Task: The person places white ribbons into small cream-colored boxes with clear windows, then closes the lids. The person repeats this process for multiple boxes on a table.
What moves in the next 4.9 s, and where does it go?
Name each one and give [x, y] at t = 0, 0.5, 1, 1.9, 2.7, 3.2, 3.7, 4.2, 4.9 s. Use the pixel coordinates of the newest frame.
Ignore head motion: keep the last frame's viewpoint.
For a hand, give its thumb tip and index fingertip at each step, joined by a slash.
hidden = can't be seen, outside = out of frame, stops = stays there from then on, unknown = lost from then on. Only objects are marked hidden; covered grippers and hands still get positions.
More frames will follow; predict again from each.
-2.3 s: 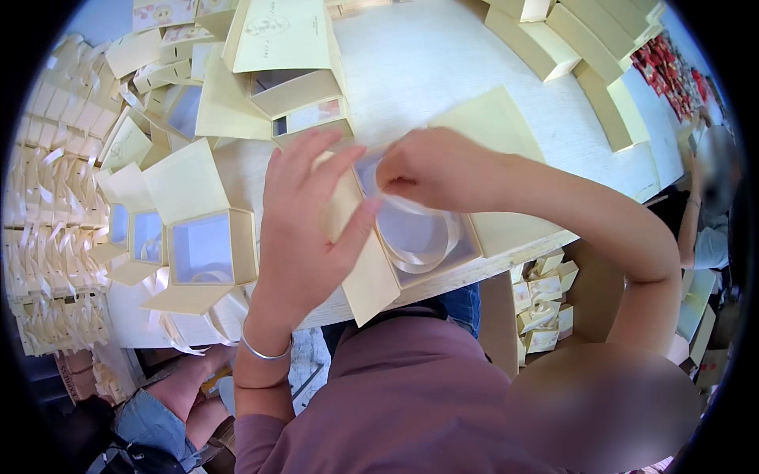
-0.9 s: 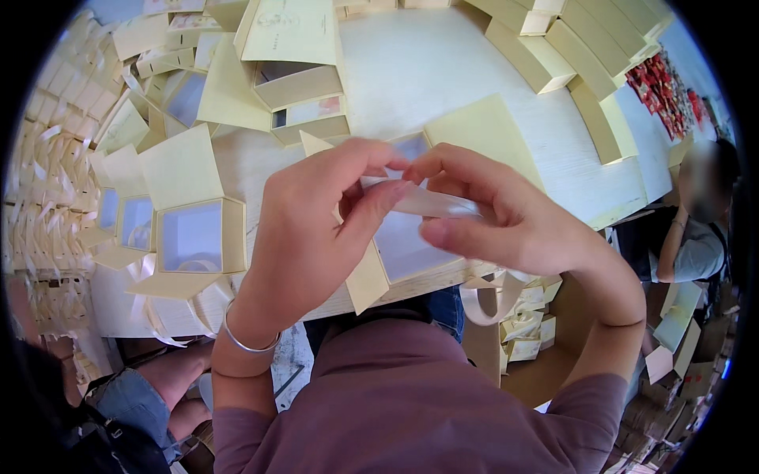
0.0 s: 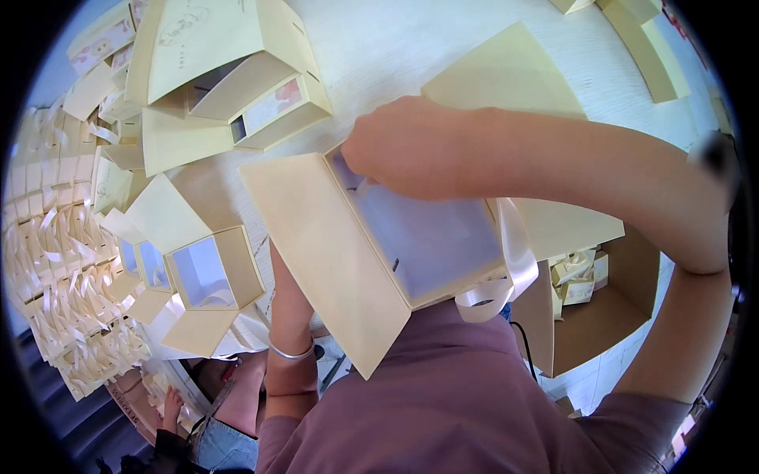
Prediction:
cream gift box with flaps: [421, 231] [422, 230] [422, 227] [426, 226] [413, 228] [390, 208] [388, 206] [404, 208] [281, 254]
white satin ribbon: [515, 255] [518, 254] [518, 254] [490, 233] [382, 191] [352, 182] [348, 179] [347, 177] [239, 377]
left hand: [335, 223]/[319, 193] [338, 224]/[322, 192] [341, 228]/[328, 199] [345, 214]/[339, 192] [294, 245]/[292, 229] [391, 300]/[379, 264] [387, 297]/[377, 264] [275, 271]/[287, 249] [199, 430]/[209, 429]
right hand: [383, 166]/[392, 166] [392, 166]/[400, 167] [386, 164]/[397, 158] [375, 184]/[381, 179] [436, 192]/[432, 184] [454, 268]/[459, 270] [444, 267]/[447, 268] [435, 297]/[436, 276] [349, 305]/[349, 290]

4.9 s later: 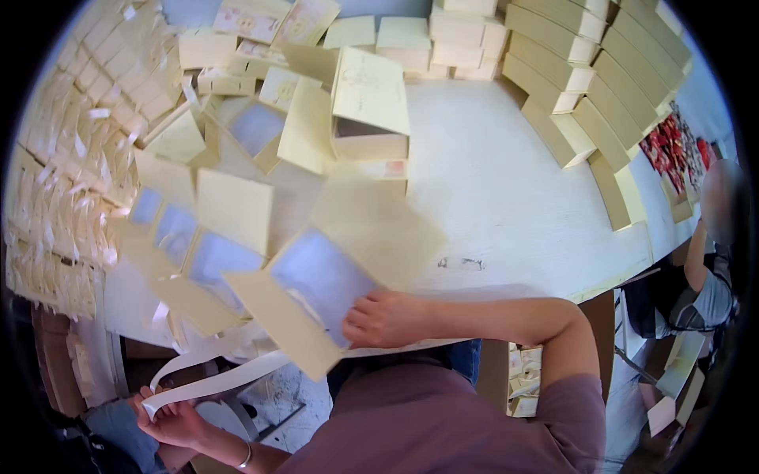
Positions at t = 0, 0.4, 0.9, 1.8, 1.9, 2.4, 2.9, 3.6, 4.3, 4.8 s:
cream gift box with flaps: [323, 278] [277, 254] stops
white satin ribbon: [213, 373] [201, 349] hidden hidden hidden hidden hidden hidden hidden hidden
cream gift box with flaps: hidden hidden outside [531, 244] [512, 266] [514, 274] [498, 256] [510, 254] [526, 269] [526, 269]
white satin ribbon: hidden hidden hidden hidden hidden hidden hidden [491, 262] [495, 265] [600, 196]
left hand: [141, 402]/[151, 408] [188, 368]/[198, 366] [245, 357]/[240, 344] [368, 387]/[368, 356] [436, 367]/[443, 334] [516, 287]/[517, 226] [473, 234]/[466, 193] [416, 269]/[415, 249] [500, 271]/[494, 191] [556, 221]/[556, 189]
right hand: [364, 339]/[372, 325] [344, 309]/[331, 288] outside [573, 200]/[552, 203] [547, 204]/[531, 208] [550, 217]/[539, 192] [504, 205]/[503, 185] [553, 192]/[547, 171] [497, 230]/[502, 232] [617, 191]/[611, 203]

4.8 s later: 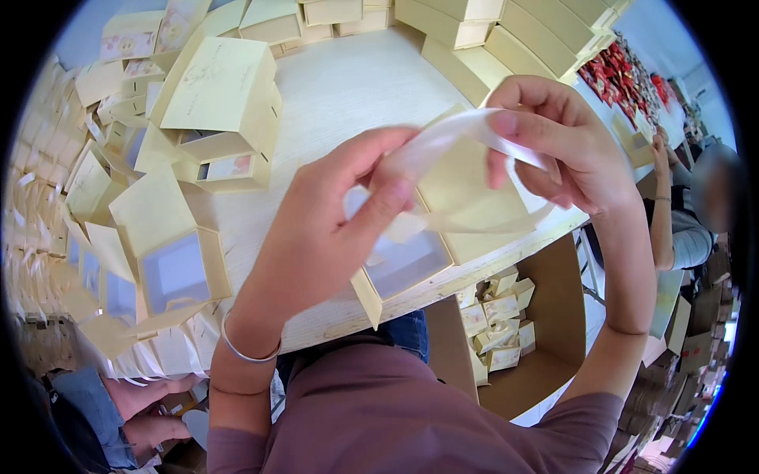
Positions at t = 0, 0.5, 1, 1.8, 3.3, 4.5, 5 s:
cream gift box with flaps: [401, 243] [401, 243] [401, 243] [378, 252] [368, 233] [362, 235] [359, 233]
white satin ribbon: [457, 133] [467, 170] [410, 189] [487, 170] [452, 161] [464, 183] [458, 181]
left hand: [407, 183]/[410, 136] [428, 182]/[432, 145] [373, 189]/[381, 161] [321, 253]/[308, 228] [341, 258]/[315, 220] [337, 290]/[332, 269] [345, 295]/[341, 270]
right hand: [501, 117]/[499, 137] [530, 205]/[525, 110] [441, 194]/[435, 186] [375, 201]/[377, 205] [413, 269]/[411, 266] [411, 277]/[418, 271] [411, 268]/[417, 264]

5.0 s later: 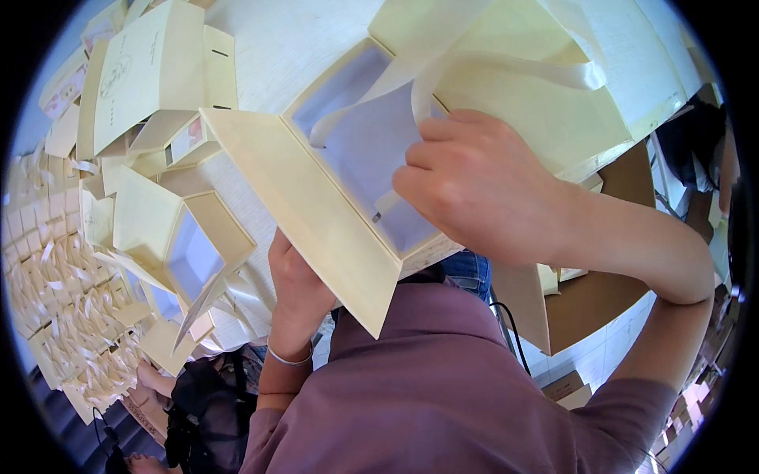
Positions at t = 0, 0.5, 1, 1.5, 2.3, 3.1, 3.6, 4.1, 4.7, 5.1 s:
cream gift box with flaps: [370, 154] [370, 151] [369, 150] [368, 146] [374, 141] [374, 137] [242, 251] [184, 240] stops
white satin ribbon: [486, 59] [498, 69] [496, 69] [496, 69] [462, 20] [236, 409] [244, 393] [212, 309] stops
left hand: [362, 243]/[347, 215] [362, 247]/[352, 215] [366, 247]/[355, 217] [368, 248]/[352, 217] [360, 237]/[355, 214] [271, 440]/[274, 435] [237, 411]/[249, 405] [293, 350]/[288, 346] [191, 363]/[202, 350] [100, 449]/[112, 450]
right hand: [438, 200]/[445, 195] [434, 210]/[433, 208] [423, 204]/[423, 203] [423, 208]/[414, 205] [396, 236]/[376, 204] [459, 226]/[449, 206] [331, 274]/[287, 269] [253, 200]/[209, 206] unknown

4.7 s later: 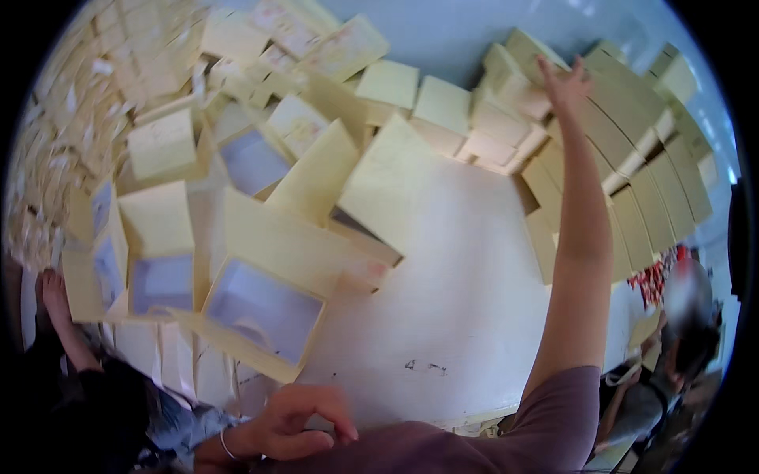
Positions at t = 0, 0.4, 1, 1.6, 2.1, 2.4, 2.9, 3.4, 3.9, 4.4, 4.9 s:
cream gift box with flaps: [536, 59] [526, 51] [523, 304] [485, 344] [470, 349] [465, 347] [473, 340] [454, 360] [456, 356] [489, 392] [489, 392]
white satin ribbon: hidden hidden hidden hidden hidden hidden hidden hidden [454, 355] [442, 360] [501, 363]
left hand: [336, 443]/[348, 436] outside [420, 473]/[432, 460] [461, 385]/[450, 338] [424, 371]/[419, 319] [452, 389]/[459, 337] [467, 348]/[460, 302] [421, 352]/[432, 307] [392, 364]/[393, 332] [461, 371]/[463, 312] [486, 368]/[511, 331]
right hand: [530, 58]/[570, 55] [521, 53]/[546, 42] [522, 341]/[552, 317] [484, 399]/[530, 376] [505, 331]/[522, 307] [478, 377]/[490, 351] [447, 391]/[487, 368] [443, 397]/[472, 372] [524, 371]/[524, 354] [463, 336]/[458, 334] [527, 350]/[527, 351]

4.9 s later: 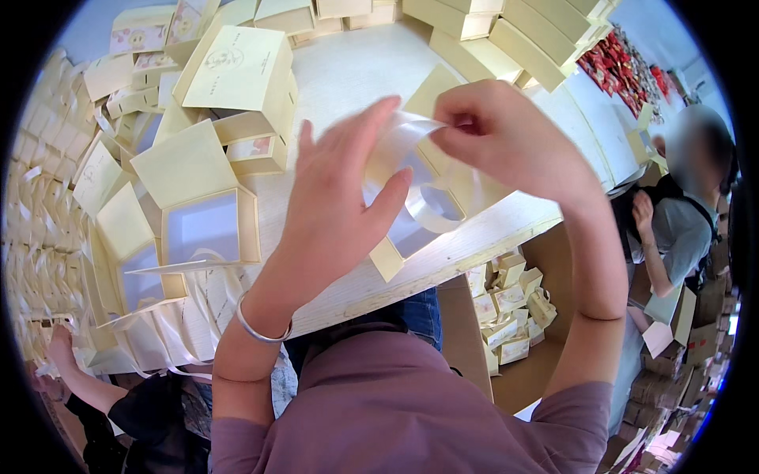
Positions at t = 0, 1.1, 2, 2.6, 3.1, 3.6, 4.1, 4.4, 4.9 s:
cream gift box with flaps: [415, 201] [415, 201] [382, 209] [382, 206] [385, 208] [378, 206] [385, 202] [385, 200] [391, 193]
white satin ribbon: [425, 166] [404, 157] [472, 255] [475, 255] [475, 246] [379, 191] [377, 191] [371, 195] [396, 234]
left hand: [396, 172]/[391, 111] [365, 159]/[364, 165] [328, 237]/[317, 217] [333, 230]/[316, 207] [341, 223]/[326, 203] [322, 265]/[308, 248] [361, 262]/[351, 241] [372, 263]/[362, 244] [390, 271]/[382, 251]
right hand: [449, 136]/[457, 142] [443, 154]/[428, 169] [375, 188]/[378, 195] [369, 179]/[370, 185] [378, 161]/[379, 167] [421, 237]/[419, 241] [418, 238]/[413, 234] [409, 237]/[401, 236] [404, 234]/[403, 235]

